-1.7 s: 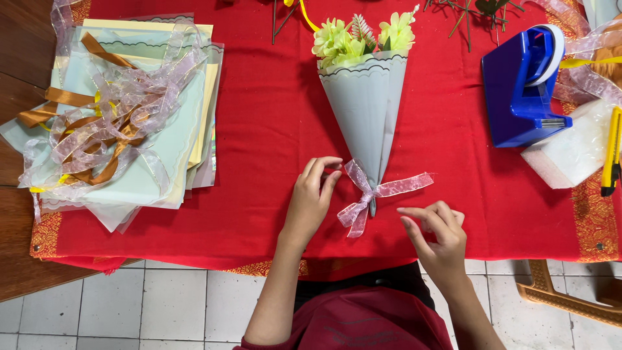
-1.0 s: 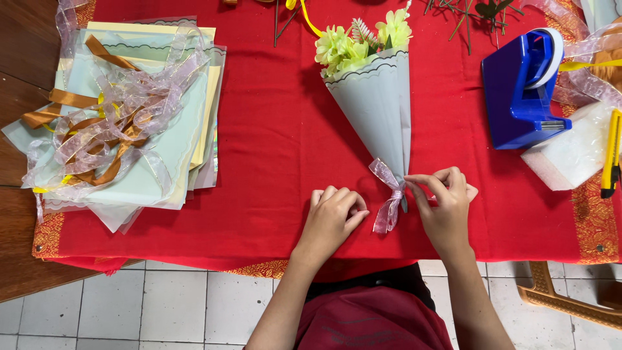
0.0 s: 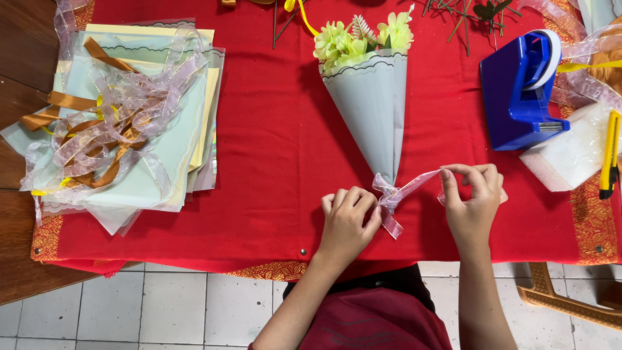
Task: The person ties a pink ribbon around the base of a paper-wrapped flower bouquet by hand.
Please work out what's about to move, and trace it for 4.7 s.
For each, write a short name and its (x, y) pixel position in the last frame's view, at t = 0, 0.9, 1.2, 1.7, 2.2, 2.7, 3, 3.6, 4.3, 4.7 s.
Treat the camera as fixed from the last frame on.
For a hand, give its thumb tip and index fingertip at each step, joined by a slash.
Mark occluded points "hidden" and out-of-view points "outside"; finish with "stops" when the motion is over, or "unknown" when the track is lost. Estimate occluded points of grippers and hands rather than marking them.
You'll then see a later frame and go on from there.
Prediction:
sheer pink ribbon: (392, 197) (398, 186) (396, 187) (373, 191) (373, 189) (381, 191) (376, 194) (365, 198) (372, 195) (377, 186)
left hand: (379, 210)/(373, 210) (308, 201)/(302, 204) (265, 203)/(263, 205) (242, 196)/(239, 181) (365, 199)/(368, 187) (363, 200)/(367, 197) (366, 201)/(361, 199) (354, 228)/(349, 220) (374, 212)/(379, 231) (364, 181)/(379, 188)
right hand: (443, 171)/(445, 171) (506, 172)/(506, 172) (521, 197)/(519, 204) (489, 215)/(483, 197) (384, 194)/(382, 189) (402, 180)/(395, 189) (396, 185)/(386, 189) (394, 198)/(375, 199) (399, 193)/(379, 195) (411, 188)/(389, 187)

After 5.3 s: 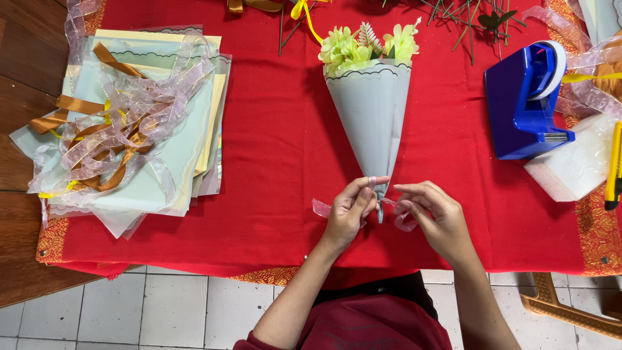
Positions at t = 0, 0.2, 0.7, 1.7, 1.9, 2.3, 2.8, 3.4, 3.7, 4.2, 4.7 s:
left hand: (368, 189)/(384, 176) (373, 190)/(389, 175) (397, 206)/(399, 179) (388, 204)/(389, 178) (387, 198)/(392, 177) (381, 195)/(380, 220) (385, 199)/(378, 220) (371, 190)/(369, 190) (373, 201)/(356, 174) (326, 186)/(335, 178) (356, 218)/(359, 203)
right hand: (402, 203)/(395, 190) (399, 211)/(399, 195) (384, 197)/(388, 190) (387, 199)/(391, 199) (384, 202)/(384, 206) (392, 197)/(384, 191) (392, 197)/(390, 204) (391, 192)/(386, 192) (389, 201)/(391, 178) (401, 238)/(399, 205) (399, 208)/(384, 202)

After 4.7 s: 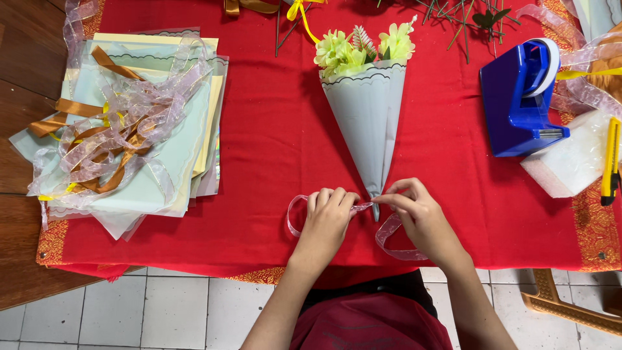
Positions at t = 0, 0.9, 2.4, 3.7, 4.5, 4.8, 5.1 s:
left hand: (353, 216)/(356, 201) (362, 189)/(379, 190) (380, 202)/(375, 175) (383, 199)/(379, 195) (387, 186)/(373, 191) (388, 202)/(378, 203) (385, 201)/(375, 201)
right hand: (395, 206)/(380, 200) (396, 208)/(377, 204) (375, 201)/(380, 201) (388, 195)/(384, 185) (378, 211)/(384, 206) (385, 214)/(384, 200) (383, 209)/(391, 207)

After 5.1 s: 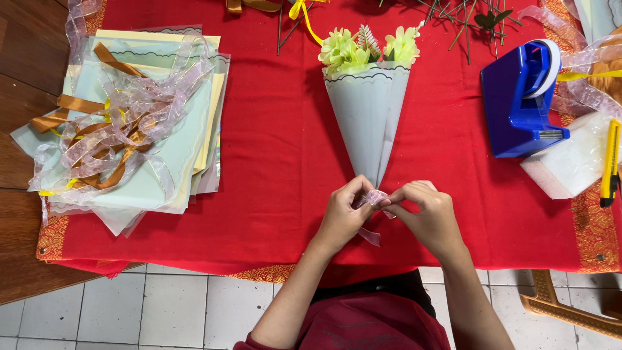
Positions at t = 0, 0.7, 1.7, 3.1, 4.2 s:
left hand: (386, 200)/(376, 200) (378, 192)/(365, 199) (347, 200)/(334, 207) (392, 245)/(391, 247) (381, 205)/(377, 201)
right hand: (384, 208)/(392, 206) (375, 200)/(384, 203) (401, 191)/(398, 201) (387, 219)/(389, 217) (409, 195)/(401, 182)

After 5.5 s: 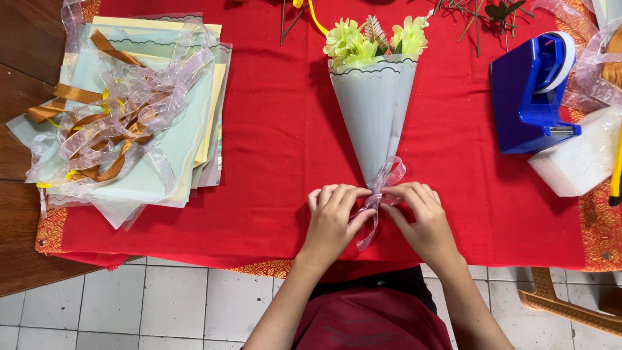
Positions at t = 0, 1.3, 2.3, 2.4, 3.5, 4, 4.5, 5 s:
sheer pink ribbon: (377, 196) (382, 189) (405, 206) (402, 206) (393, 204) (396, 200) (393, 202) (381, 199)
paper-wrapped flower bouquet: (374, 105) (374, 105) (388, 105) (388, 105) (382, 107) stops
left hand: (372, 212)/(369, 193) (371, 203)/(368, 202) (357, 202)/(354, 207) (353, 200)/(350, 204) (412, 268)/(412, 255) (386, 212)/(383, 201) (381, 209)/(378, 205) (369, 201)/(374, 195)
right hand: (383, 205)/(383, 192) (398, 192)/(398, 185) (461, 187)/(443, 178) (455, 188)/(441, 178) (412, 204)/(407, 218) (436, 213)/(432, 193) (399, 202)/(394, 197) (391, 206)/(382, 199)

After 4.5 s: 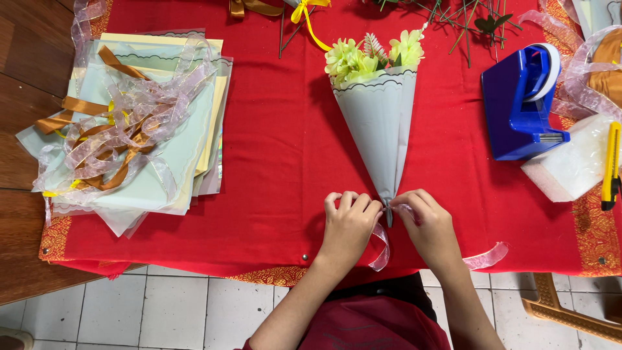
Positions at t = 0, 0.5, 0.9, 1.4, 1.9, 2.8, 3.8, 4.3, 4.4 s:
sheer pink ribbon: (390, 207) (378, 204) (376, 205) (370, 209) (372, 207) (376, 196) (379, 193) (379, 202) (381, 199)
left hand: (379, 214)/(375, 211) (366, 207)/(371, 201) (359, 210)/(365, 205) (356, 223)/(356, 222) (372, 216)/(363, 230) (365, 190)/(380, 187) (371, 192)/(383, 178) (394, 212)/(393, 185) (394, 211)/(394, 186)
right hand: (396, 208)/(391, 203) (388, 211)/(378, 205) (400, 202)/(381, 200) (399, 208)/(378, 209) (394, 209)/(378, 213) (396, 211)/(380, 208) (392, 205)/(384, 198) (391, 191)/(399, 184) (395, 193)/(398, 183)

